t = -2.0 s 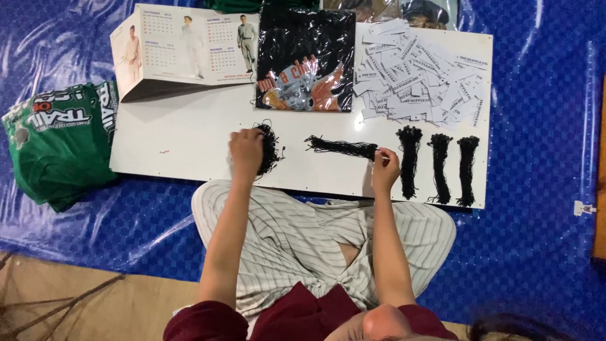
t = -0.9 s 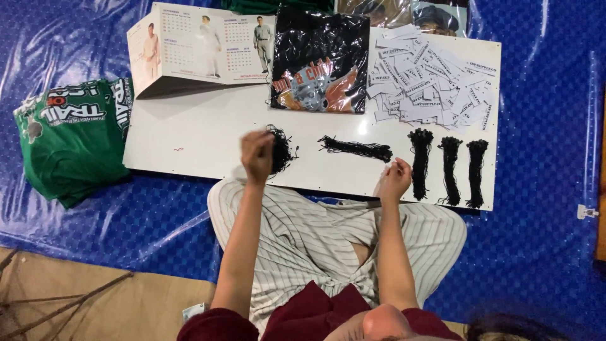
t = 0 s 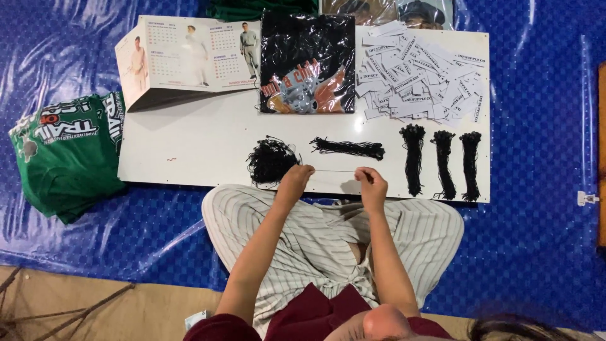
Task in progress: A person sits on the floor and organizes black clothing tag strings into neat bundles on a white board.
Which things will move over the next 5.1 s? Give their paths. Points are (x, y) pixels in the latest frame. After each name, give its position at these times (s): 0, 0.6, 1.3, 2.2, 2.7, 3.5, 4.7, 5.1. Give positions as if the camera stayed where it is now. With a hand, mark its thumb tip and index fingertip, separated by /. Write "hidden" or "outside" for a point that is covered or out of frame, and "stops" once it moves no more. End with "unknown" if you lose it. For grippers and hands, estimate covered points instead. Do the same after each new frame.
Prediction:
black tag string: (335, 171) (331, 173) (348, 179) (337, 184) (328, 180) (341, 177) (341, 154) (345, 150)
black tag string: hidden hidden hidden (291, 165) (323, 177) (340, 178) (341, 154) (345, 150)
left hand: (313, 171)/(312, 169) (294, 174)/(294, 168) (253, 137)/(253, 131) (291, 162)/(297, 157) (322, 180)/(327, 177) (331, 186)/(333, 184) (314, 150)/(313, 146) (316, 148)/(314, 146)
right hand: (358, 170)/(357, 171) (360, 171)/(360, 171) (349, 170)/(350, 166) (339, 178)/(339, 168) (326, 179)/(326, 171) (351, 173)/(353, 164) (370, 161)/(366, 158) (374, 154)/(376, 152)

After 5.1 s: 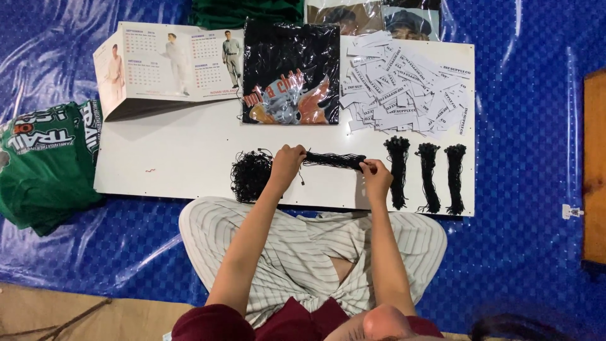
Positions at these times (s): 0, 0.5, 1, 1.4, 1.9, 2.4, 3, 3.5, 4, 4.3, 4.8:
black tag string: hidden hidden hidden hidden (308, 185) (319, 190) (312, 190) (323, 185) (325, 178) (320, 178) (320, 183)
left hand: (304, 158)/(302, 156) (303, 154)/(301, 150) (258, 151)/(257, 148) (262, 146)/(260, 143) (311, 189)/(311, 186) (313, 191)/(317, 186) (311, 188)/(319, 183) (310, 186)/(316, 182) (290, 176)/(297, 170) (290, 173)/(291, 171) (281, 176)/(276, 173)
right hand: (361, 164)/(364, 163) (363, 160)/(366, 159) (366, 161)/(370, 159) (363, 164)/(366, 161) (315, 188)/(313, 184) (325, 184)/(321, 183) (310, 194)/(310, 185) (331, 187)/(327, 184) (353, 181)/(350, 179) (351, 183)/(348, 181) (354, 191)/(352, 189)

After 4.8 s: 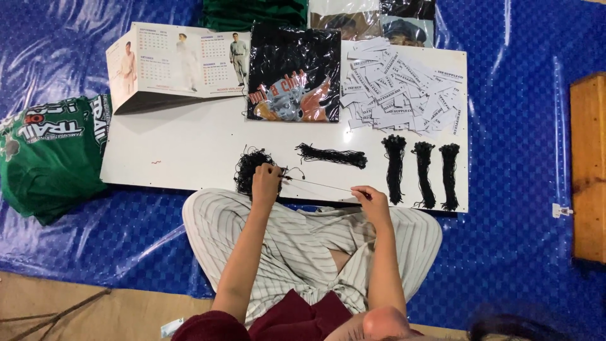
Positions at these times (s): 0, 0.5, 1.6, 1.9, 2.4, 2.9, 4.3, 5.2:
tangled pile of black tag strings: (254, 171) (257, 174) (249, 170) (249, 170) (249, 170) (249, 170) (250, 167) (249, 157)
black tag string: (320, 185) (316, 183) (303, 179) (313, 179) (316, 179) (334, 160) hidden hidden
left hand: (281, 178)/(277, 174) (271, 167)/(270, 164) (285, 177)/(287, 170) (285, 174)/(287, 169) (290, 173)/(287, 172) (305, 159)/(303, 158) (281, 175)/(276, 157) (258, 162)/(254, 157)
right hand: (354, 193)/(352, 191) (349, 196)/(345, 195) (318, 182)/(322, 185) (339, 187)/(343, 188) (341, 185)/(346, 187) (364, 164)/(365, 162) (356, 171)/(359, 169) (351, 176)/(354, 174)

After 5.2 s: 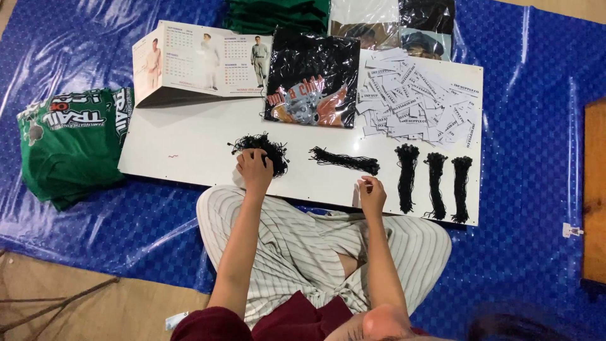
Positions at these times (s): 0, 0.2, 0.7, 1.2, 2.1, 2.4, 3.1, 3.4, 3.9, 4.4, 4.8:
tangled pile of black tag strings: (260, 154) (261, 154) (267, 155) (267, 155) (267, 155) (267, 155) (280, 157) (274, 153) stops
black tag string: hidden hidden hidden hidden (315, 169) (323, 174) (343, 195) (345, 196) (345, 195) (340, 195) (339, 194)
black tag string: hidden hidden hidden hidden hidden hidden hidden hidden hidden (307, 176) (334, 192)
left hand: (268, 160)/(265, 156) (269, 169)/(264, 162) (263, 169)/(260, 164) (274, 156)/(273, 155) (305, 173)/(305, 169) (299, 171)/(300, 167) (278, 151)/(277, 151) (261, 148)/(262, 143) (288, 162)/(289, 157) (319, 185)/(326, 184) (334, 194)/(337, 190)
right hand: (359, 181)/(362, 179) (360, 181)/(362, 180) (360, 181)/(362, 179) (361, 183)/(361, 179) (326, 168)/(324, 169) (350, 178)/(347, 181) (346, 189)/(343, 187) (348, 189)/(345, 187) (349, 189)/(345, 187) (340, 191)/(339, 185) (341, 192)/(340, 190)

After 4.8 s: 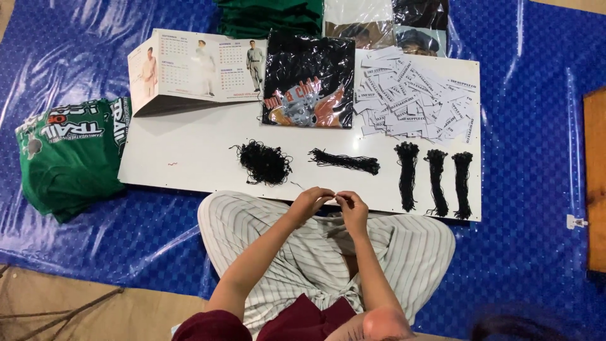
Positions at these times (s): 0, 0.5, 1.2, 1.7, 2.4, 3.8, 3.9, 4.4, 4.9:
black tag string: (336, 198) (345, 171) (344, 164) hidden hidden hidden hidden hidden hidden
black tag string: (330, 196) (345, 171) (344, 164) hidden hidden hidden hidden hidden hidden
black tag string: hidden hidden hidden hidden hidden (341, 177) (342, 173) (344, 159) hidden
left hand: (331, 199)/(333, 194) (314, 167)/(313, 164) (316, 158)/(314, 156) (282, 157)/(279, 148) (281, 170)/(282, 167) (315, 180)/(312, 179) (315, 178)/(313, 176) (316, 157)/(313, 156) (294, 160)/(292, 156)
right hand: (337, 196)/(337, 194) (376, 175)/(381, 174) (373, 169)/(378, 166) (370, 170)/(375, 168) (367, 175)/(372, 171) (373, 174)/(374, 174) (374, 174)/(375, 173) (371, 164)/(373, 163) (370, 166)/(374, 165)

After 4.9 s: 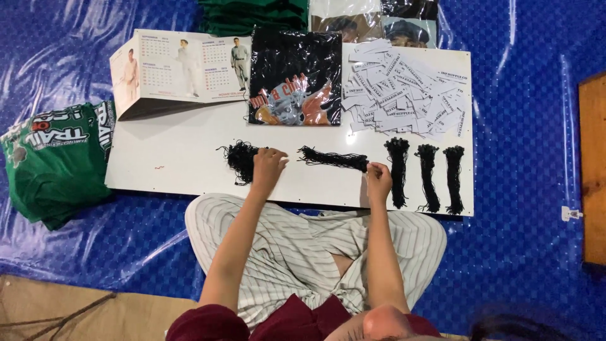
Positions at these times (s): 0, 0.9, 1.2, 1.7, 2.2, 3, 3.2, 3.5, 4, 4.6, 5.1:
black tag string: hidden hidden (282, 167) (312, 188) (316, 192) (337, 173) (337, 166) (338, 164) (337, 169) (338, 166) hidden
left hand: (288, 162)/(286, 157) (283, 179)/(279, 174) (290, 178)/(287, 175) (316, 190)/(314, 187) (319, 193)/(316, 194) (306, 173)/(302, 177) (308, 163)/(305, 162) (310, 160)/(308, 159) (313, 171)/(311, 167) (310, 165)/(307, 163) (314, 167)/(316, 147)
right hand: (366, 166)/(369, 165) (370, 184)/(370, 179) (368, 188)/(369, 184) (316, 190)/(316, 185) (319, 191)/(322, 188) (369, 173)/(370, 173) (368, 170)/(371, 169) (367, 168)/(370, 167) (364, 173)/(366, 172) (361, 175)/(365, 174) (362, 175)/(375, 165)

